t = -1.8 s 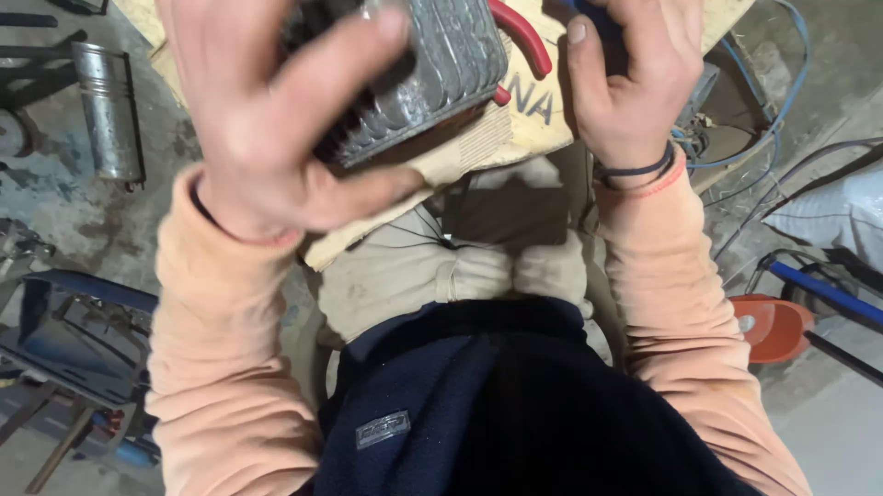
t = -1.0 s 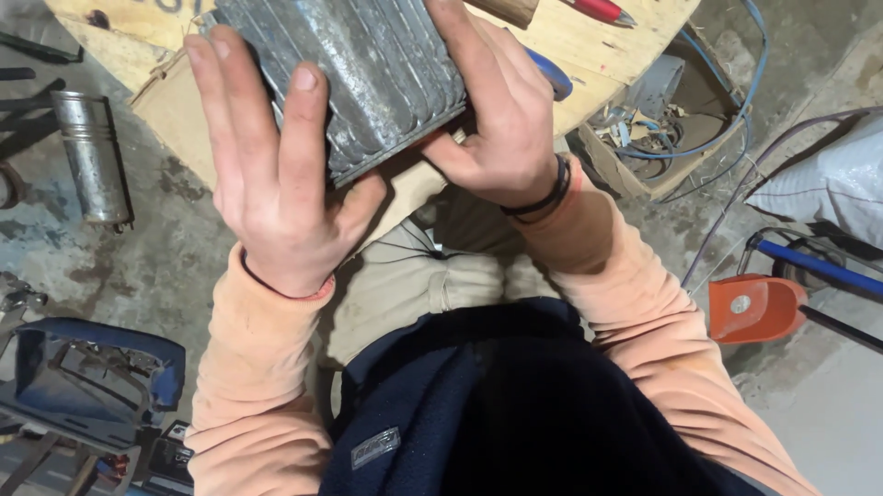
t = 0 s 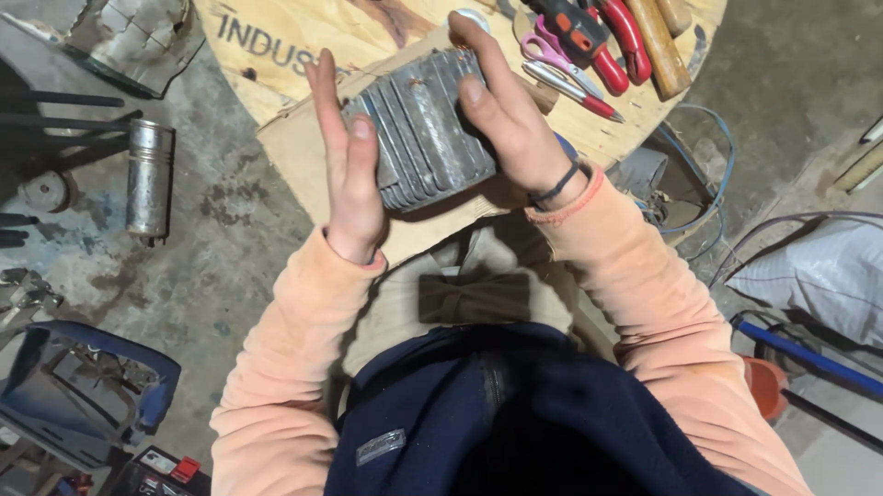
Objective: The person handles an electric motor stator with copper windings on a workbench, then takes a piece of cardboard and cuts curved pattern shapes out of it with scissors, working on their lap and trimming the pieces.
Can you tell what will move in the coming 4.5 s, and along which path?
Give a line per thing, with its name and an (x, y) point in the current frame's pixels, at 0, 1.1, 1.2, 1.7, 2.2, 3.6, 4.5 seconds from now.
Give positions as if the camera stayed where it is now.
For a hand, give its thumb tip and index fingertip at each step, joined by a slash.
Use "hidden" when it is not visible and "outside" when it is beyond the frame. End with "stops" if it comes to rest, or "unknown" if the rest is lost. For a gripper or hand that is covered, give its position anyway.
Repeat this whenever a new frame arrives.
finned motor stator with copper windings: (428, 131) (408, 179) (409, 178) (406, 161) (401, 160) (324, 124) (311, 93)
large corrugated cardboard mat: (310, 158) (310, 158) (310, 158) (310, 158) (387, 85) (413, 147) (407, 102)
red-handled pliers: (523, 118) (523, 118) (523, 118) (523, 118) (502, 92) (559, 70) (559, 62)
blue-handled screwdriver: (566, 146) (566, 146) (566, 146) (566, 146) (583, 117) (646, 120) (631, 116)
wooden-handled awl: (538, 94) (538, 94) (538, 94) (538, 94) (538, 94) (617, 74) (624, 60)
left hand: (360, 118)/(323, 62) (333, 256)/(244, 157) (330, 244)/(247, 152) (314, 219)/(326, 210) (330, 199)/(341, 199) (258, 106)/(275, 128) (209, 44)/(186, 33)
right hand: (467, 88)/(457, 19) (524, 218)/(518, 75) (521, 215)/(516, 75) (481, 232)/(496, 150) (490, 188)/(511, 116) (525, 145)/(555, 93) (519, 148)/(545, 93)

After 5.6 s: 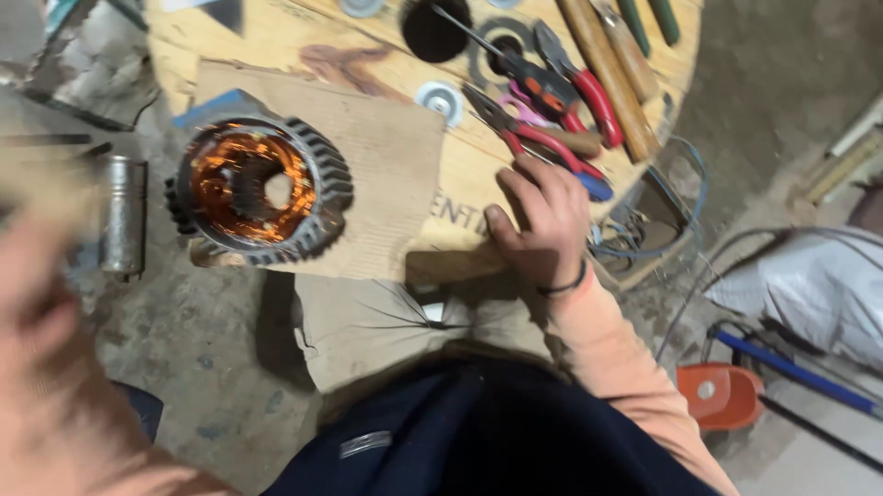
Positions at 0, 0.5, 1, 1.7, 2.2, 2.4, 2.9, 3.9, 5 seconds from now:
thin cardboard piece with drawn patterns: hidden (422, 294) (447, 252) (447, 253) (442, 260) (432, 314) (486, 316) (436, 323) (434, 327)
right hand: (491, 208)/(504, 174) (498, 215)/(499, 200) (499, 94)/(490, 85) (454, 164)/(441, 136) (478, 289)/(489, 273) (467, 305)/(465, 291) (513, 292)/(506, 285) (467, 360)/(475, 350) (473, 325)/(478, 321)

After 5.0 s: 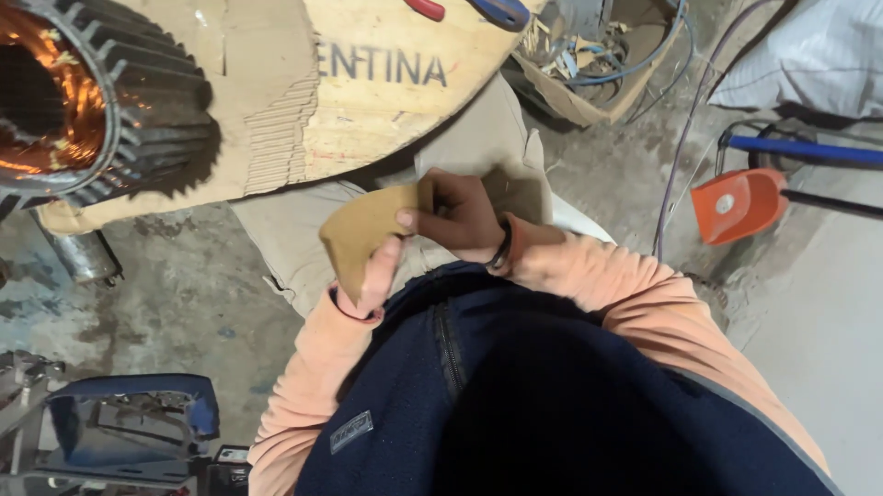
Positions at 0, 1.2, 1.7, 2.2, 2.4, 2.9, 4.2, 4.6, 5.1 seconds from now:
thin cardboard piece with drawn patterns: (366, 231) (360, 223) (358, 224) (359, 223) (348, 236) (339, 252) (359, 240) (273, 207) (285, 172)
pink-handled scissors: hidden hidden hidden hidden (479, 113) (366, 198) (435, 159) (453, 157) (386, 226)
left hand: (397, 240)/(400, 212) (374, 229)/(376, 209) (369, 233)/(371, 215) (366, 234)/(375, 233) (362, 242)/(381, 222) (350, 258)/(362, 219) (377, 251)/(347, 197) (294, 231)/(300, 215) (304, 216)/(315, 209)
right hand: (408, 216)/(414, 210) (441, 152)/(445, 152) unknown

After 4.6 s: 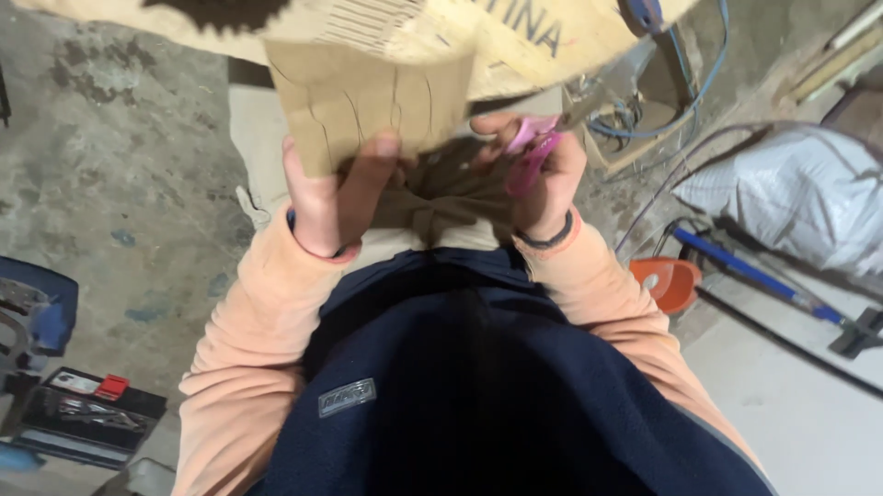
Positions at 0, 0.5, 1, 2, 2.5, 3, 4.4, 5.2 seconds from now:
thin cardboard piece with drawn patterns: (370, 103) (405, 71) (410, 82) (406, 82) (408, 81) (430, 89) stops
pink-handled scissors: (549, 135) (458, 177) (464, 166) (467, 159) (462, 159) (473, 158) (475, 153) (478, 145)
left hand: (390, 139)/(401, 125) (416, 127)/(425, 125) (418, 125)/(426, 118) (417, 127)/(425, 118) (417, 126)/(426, 120) (428, 133)/(436, 128) (430, 134)/(437, 132) (433, 135)/(445, 130)
right hand: (525, 135)/(522, 126) (456, 219)/(448, 187) (456, 210)/(440, 165) (456, 199)/(438, 146) (451, 200)/(438, 157) (463, 200)/(448, 162) (467, 192)/(456, 161) (470, 182)/(453, 153)

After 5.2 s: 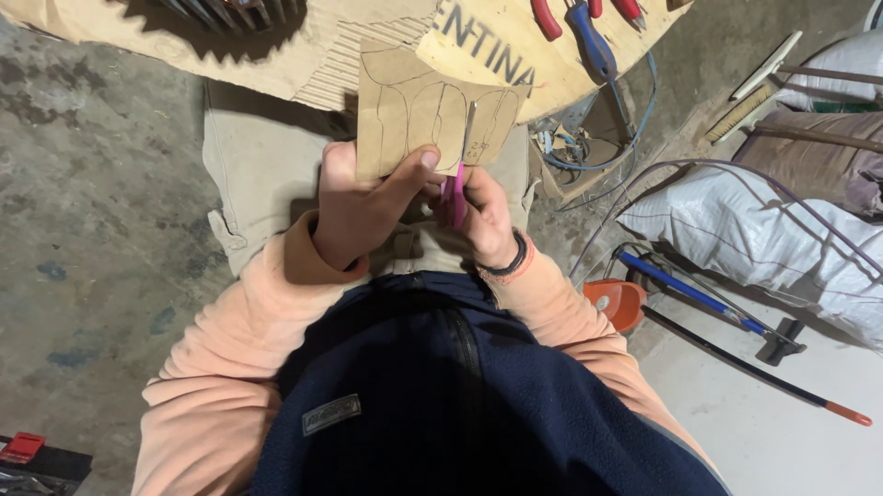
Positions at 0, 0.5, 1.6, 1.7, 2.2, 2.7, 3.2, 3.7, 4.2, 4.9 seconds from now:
thin cardboard piece with drawn patterns: (430, 118) (436, 126) (416, 115) (407, 113) (391, 111) (446, 144) (459, 148) (407, 102) (401, 87) (431, 99)
pink-handled scissors: (461, 168) (465, 163) (464, 129) (470, 124) (499, 118) (539, 142) (535, 162) (455, 181) (455, 169) (439, 181)
pale cardboard strip: hidden hidden (503, 116) (494, 81) stops
left hand: (431, 156)/(441, 152) (432, 162)/(442, 155) (423, 145)/(434, 138) (421, 144)/(431, 141) (416, 145)/(425, 146) (460, 189)/(461, 142) (440, 165)/(444, 140) (405, 136)/(413, 122) (390, 133)/(406, 103) (419, 141)/(425, 123)
right hand: (454, 202)/(437, 176) (458, 196)/(442, 169) (463, 174)/(448, 161) (471, 168)/(454, 160) (511, 166)/(459, 159) (486, 170)/(509, 117) (489, 173)/(522, 126) (449, 210)/(433, 180) (447, 212)/(443, 189) (441, 217)/(436, 199)

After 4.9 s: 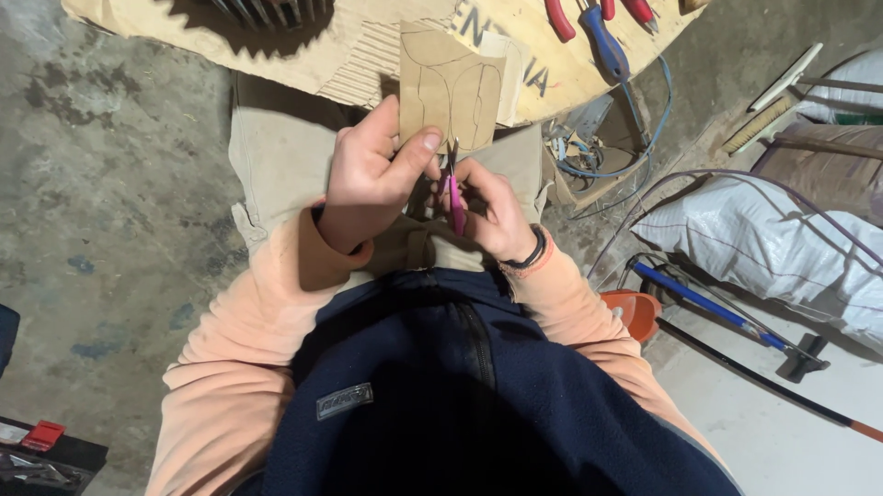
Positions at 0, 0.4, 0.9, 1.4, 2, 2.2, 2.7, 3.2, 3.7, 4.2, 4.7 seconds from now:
thin cardboard piece with drawn patterns: (448, 94) (452, 95) (457, 98) (460, 103) (467, 114) (466, 113) (470, 114) (473, 118) (449, 150) (448, 144) (438, 124)
pink-handled scissors: (453, 176) (452, 175) (452, 175) (457, 172) (462, 173) (460, 172) (466, 167) (462, 176) (452, 203) (451, 203) (441, 191)
left hand: (436, 134)/(442, 118) (439, 135)/(444, 123) (440, 137)/(444, 127) (444, 141)/(453, 124) (448, 147)/(456, 138) (447, 146)/(455, 137) (453, 148)/(465, 136) (456, 153)/(463, 144) (422, 126)/(437, 117) (420, 124)/(437, 118) (408, 109)/(427, 107)
right hand: (454, 212)/(449, 195) (456, 212)/(451, 197) (450, 209)/(451, 200) (456, 212)/(456, 202) (462, 209)/(447, 192) (458, 206)/(447, 190) (463, 203)/(445, 184) (459, 198)/(447, 186) (450, 215)/(434, 194) (443, 208)/(424, 189) (437, 190)/(411, 157)

